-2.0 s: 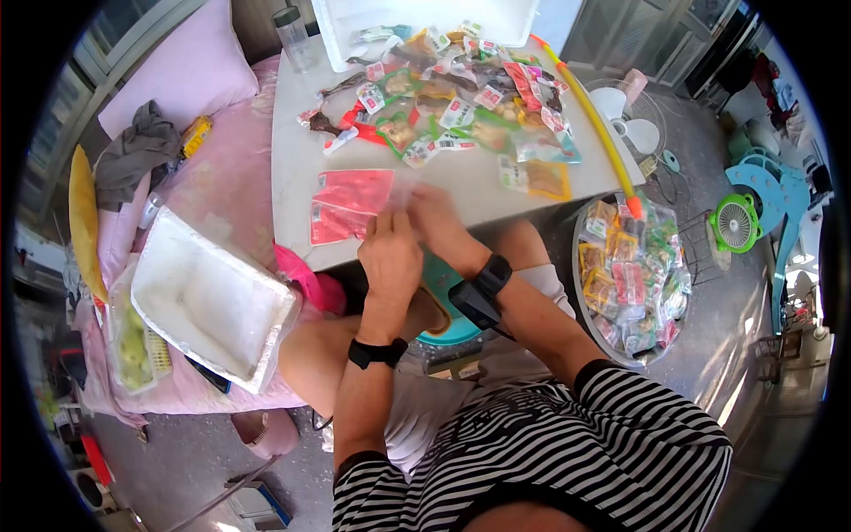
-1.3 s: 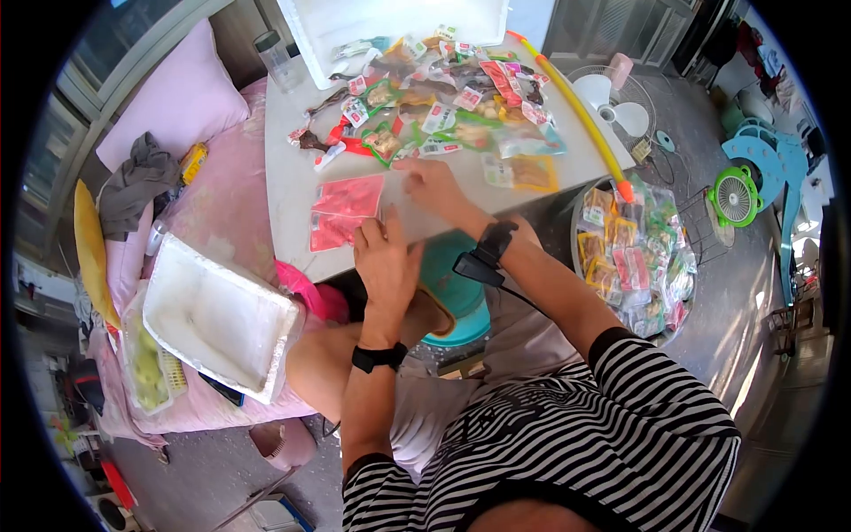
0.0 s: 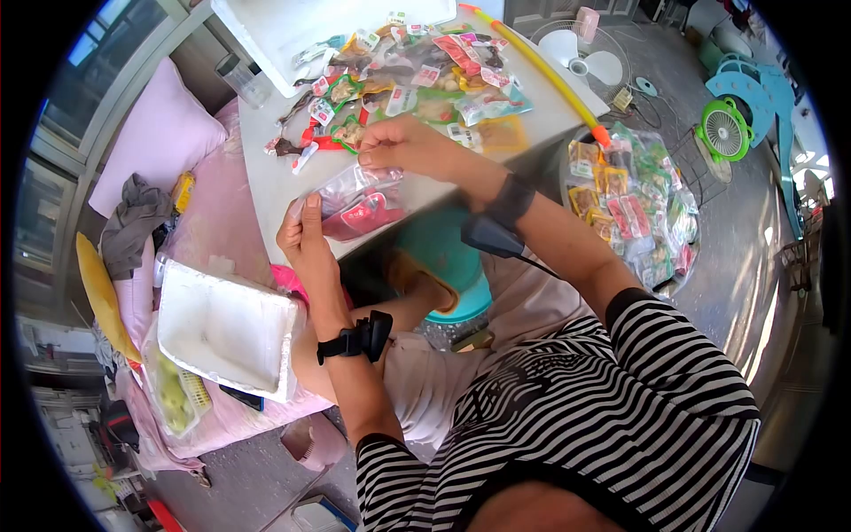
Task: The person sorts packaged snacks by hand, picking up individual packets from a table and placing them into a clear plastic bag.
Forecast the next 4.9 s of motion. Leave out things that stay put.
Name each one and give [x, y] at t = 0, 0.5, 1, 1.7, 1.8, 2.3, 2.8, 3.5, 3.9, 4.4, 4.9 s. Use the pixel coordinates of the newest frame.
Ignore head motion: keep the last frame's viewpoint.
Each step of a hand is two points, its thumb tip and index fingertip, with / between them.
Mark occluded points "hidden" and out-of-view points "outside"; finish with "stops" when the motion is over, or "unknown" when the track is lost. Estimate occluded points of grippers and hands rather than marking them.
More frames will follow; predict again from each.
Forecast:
clear bag of red snack packets: [356, 202] [343, 199] [333, 210] [333, 209] [331, 208] [312, 214] [311, 214] [304, 223] [308, 219] stops
red snack packet: [368, 211] [339, 194] [329, 211] [329, 211] [327, 210] [314, 213] [327, 212] [382, 200] [376, 199] [388, 196] [394, 214]
left hand: [312, 197]/[320, 194] [311, 173]/[300, 154] [394, 222]/[381, 222] [370, 215]/[369, 218] [365, 214]/[363, 213] [355, 212]/[354, 213] [356, 216]/[357, 216] [365, 216]/[358, 211] [359, 213]/[358, 210] [357, 214]/[354, 210] [364, 220]/[360, 216]
right hand: [365, 164]/[370, 166] [373, 190]/[369, 198] [412, 205]/[409, 217] [392, 202]/[394, 215] [390, 193]/[391, 205] [363, 210]/[371, 219] [371, 202]/[375, 203] [408, 187]/[410, 183] [412, 207]/[385, 182] [429, 182]/[437, 182] [421, 192]/[440, 204]

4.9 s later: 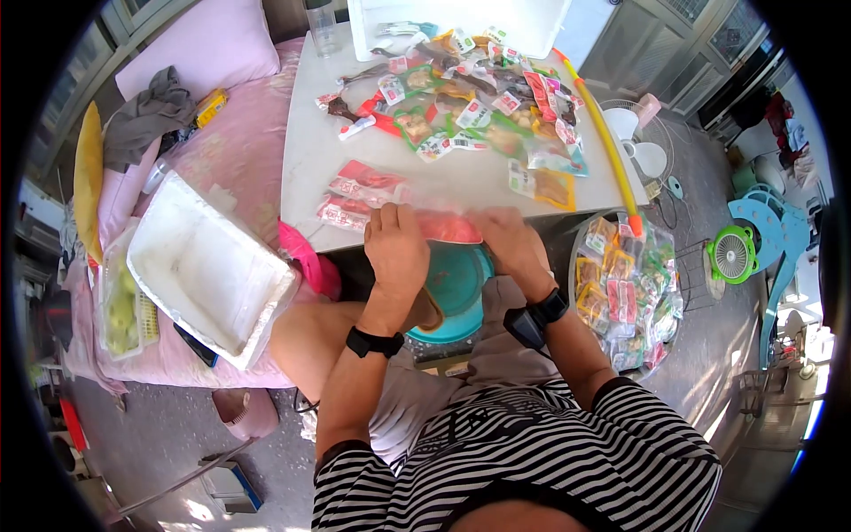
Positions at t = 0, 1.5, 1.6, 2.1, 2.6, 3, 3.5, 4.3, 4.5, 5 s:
clear bag of red snack packets: [363, 197] [365, 199] [363, 198] [445, 222] [556, 303] [678, 255] [650, 278] stops
red snack packet: [440, 226] [354, 211] [355, 210] [469, 267] [609, 341] hidden hidden hidden hidden hidden
clear plastic bag: hidden hidden hidden hidden hidden hidden hidden [211, 278] [217, 240] [394, 182]
left hand: [410, 219]/[409, 215] [414, 238]/[405, 219] [406, 235]/[402, 219] [444, 253]/[454, 242] [484, 293]/[490, 278] [461, 252]/[463, 244] [251, 248]/[249, 241] [211, 292]/[208, 292] [212, 257]/[208, 258] [395, 202]/[383, 218]
right hand: [474, 215]/[486, 234] [441, 174]/[447, 171] [424, 182]/[435, 172] [522, 245]/[535, 211] [643, 300]/[645, 301] [687, 276]/[689, 272] [598, 263]/[595, 263] [538, 264]/[538, 262] [531, 263]/[529, 262] [482, 217]/[473, 226]

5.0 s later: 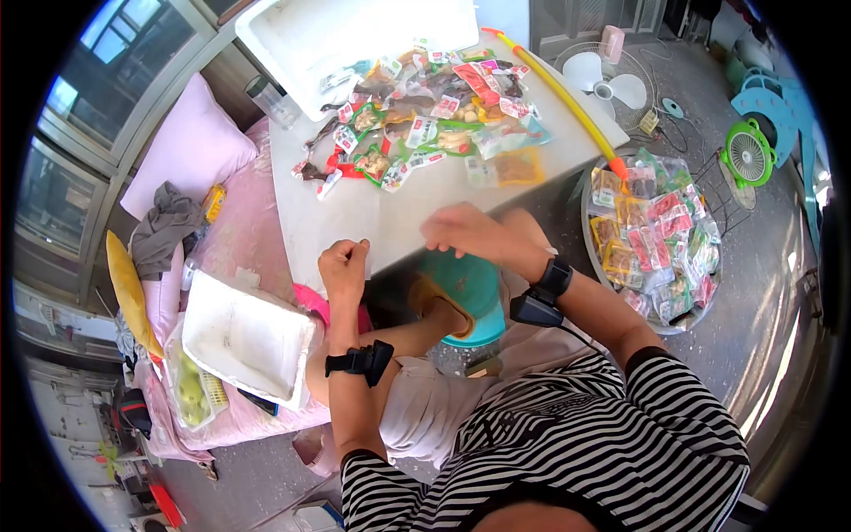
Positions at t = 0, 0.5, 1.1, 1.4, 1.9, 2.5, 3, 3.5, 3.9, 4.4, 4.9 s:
yellow snack packet: [507, 169] [507, 169] [507, 169] [507, 169] [507, 169] [517, 168] [457, 194] [476, 207] [465, 222] [427, 256] [392, 231]
left hand: [363, 242]/[359, 258] [385, 241]/[374, 245] [349, 243]/[346, 241] [375, 248]/[374, 242] [382, 242]/[380, 248] [377, 242]/[374, 251] [370, 243]/[367, 251] [374, 251]/[372, 258] [377, 251]/[376, 252] [385, 251]/[385, 252] [390, 248]/[390, 244]
right hand: [426, 232]/[428, 240] [391, 228]/[396, 234] [399, 241]/[414, 244] [428, 218]/[443, 218] [516, 134]/[545, 127] [486, 184]/[488, 172] [491, 207]/[488, 189] [495, 214]/[493, 217] [490, 226]/[481, 216] [442, 251]/[435, 245] [431, 243]/[427, 241]

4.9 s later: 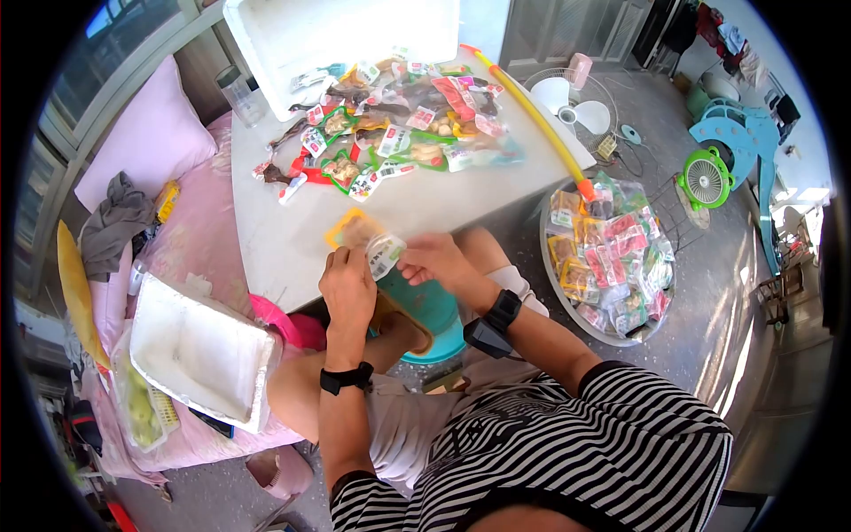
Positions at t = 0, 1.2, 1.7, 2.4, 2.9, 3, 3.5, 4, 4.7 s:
clear plastic bag: [346, 235] [326, 234] [325, 237] [327, 242] [335, 242] [328, 244] [311, 244] stops
yellow snack packet: [363, 241] [328, 230] [330, 236] [328, 240] [315, 238] [312, 231] [322, 225] [317, 222] [324, 224]
yellow snack packet: hidden [446, 124] [406, 222] [438, 240] [349, 243] [331, 244] [308, 248] stops
yellow snack packet: hidden hidden hidden hidden hidden hidden hidden [361, 136] [389, 186]
left hand: [363, 258]/[363, 255] [354, 259]/[354, 260] [343, 264]/[343, 269] [362, 258]/[360, 260] [374, 262]/[374, 260] [368, 262]/[368, 260] [346, 264]/[345, 266] stops
right hand: [404, 255]/[399, 253] [461, 121]/[466, 121] [407, 221]/[415, 209] [466, 235]/[451, 218] [387, 242]/[372, 240] [376, 249]/[366, 255] [362, 258]/[369, 269] [368, 137]/[369, 134] [410, 165]/[407, 162]

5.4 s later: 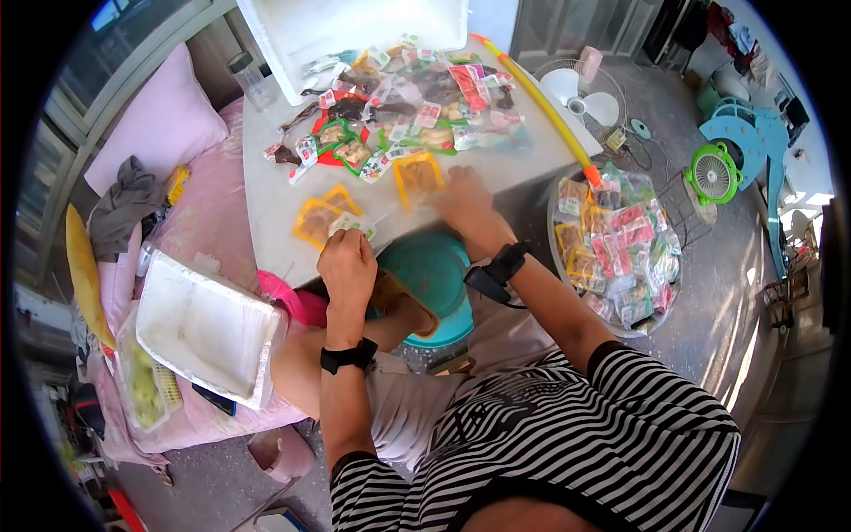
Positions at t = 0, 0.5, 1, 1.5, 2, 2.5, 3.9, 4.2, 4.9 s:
clear plastic bag: [334, 221] [330, 222] [327, 222] [333, 218] [336, 216] [388, 220] [658, 198] [667, 226] hidden
yellow snack packet: [420, 184] [439, 189] [397, 239] [345, 210] [343, 203] hidden hidden hidden hidden
left hand: [361, 239]/[359, 243] [359, 240]/[357, 246] [362, 242]/[360, 241] [367, 240]/[365, 238] [389, 258]/[377, 225] [368, 245]/[373, 235] [502, 311]/[502, 289] [491, 300]/[492, 279] [205, 321]/[200, 312]
right hand: [428, 197]/[450, 181] [459, 199]/[460, 191] [415, 237]/[412, 236] [398, 235]/[391, 221] [414, 192]/[412, 200] [420, 177]/[421, 201] [693, 190]/[687, 185] [651, 252]/[652, 255] [546, 198]/[536, 196]

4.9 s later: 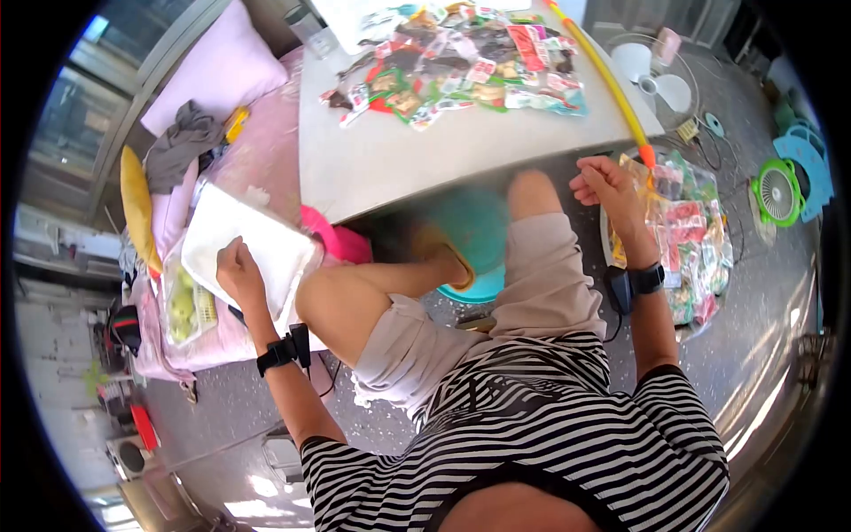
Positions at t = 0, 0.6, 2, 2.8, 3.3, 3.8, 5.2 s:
clear plastic bag: hidden [256, 264] [385, 162] [383, 154] [375, 154] [368, 153] [387, 159]
dark meat snack packet: hidden hidden hidden hidden hidden [477, 68] [459, 166]
left hand: [241, 247]/[239, 239] [251, 272]/[251, 273] [416, 185]/[411, 185] [385, 166]/[382, 168] [386, 182]/[383, 177] [388, 177]/[386, 182] [415, 182]/[411, 183]
right hand: [587, 168]/[578, 165] [538, 189]/[532, 187] [408, 162]/[415, 173] [428, 182]/[440, 183] [422, 156]/[431, 157] [483, 80]/[502, 80] [493, 171]/[481, 163]

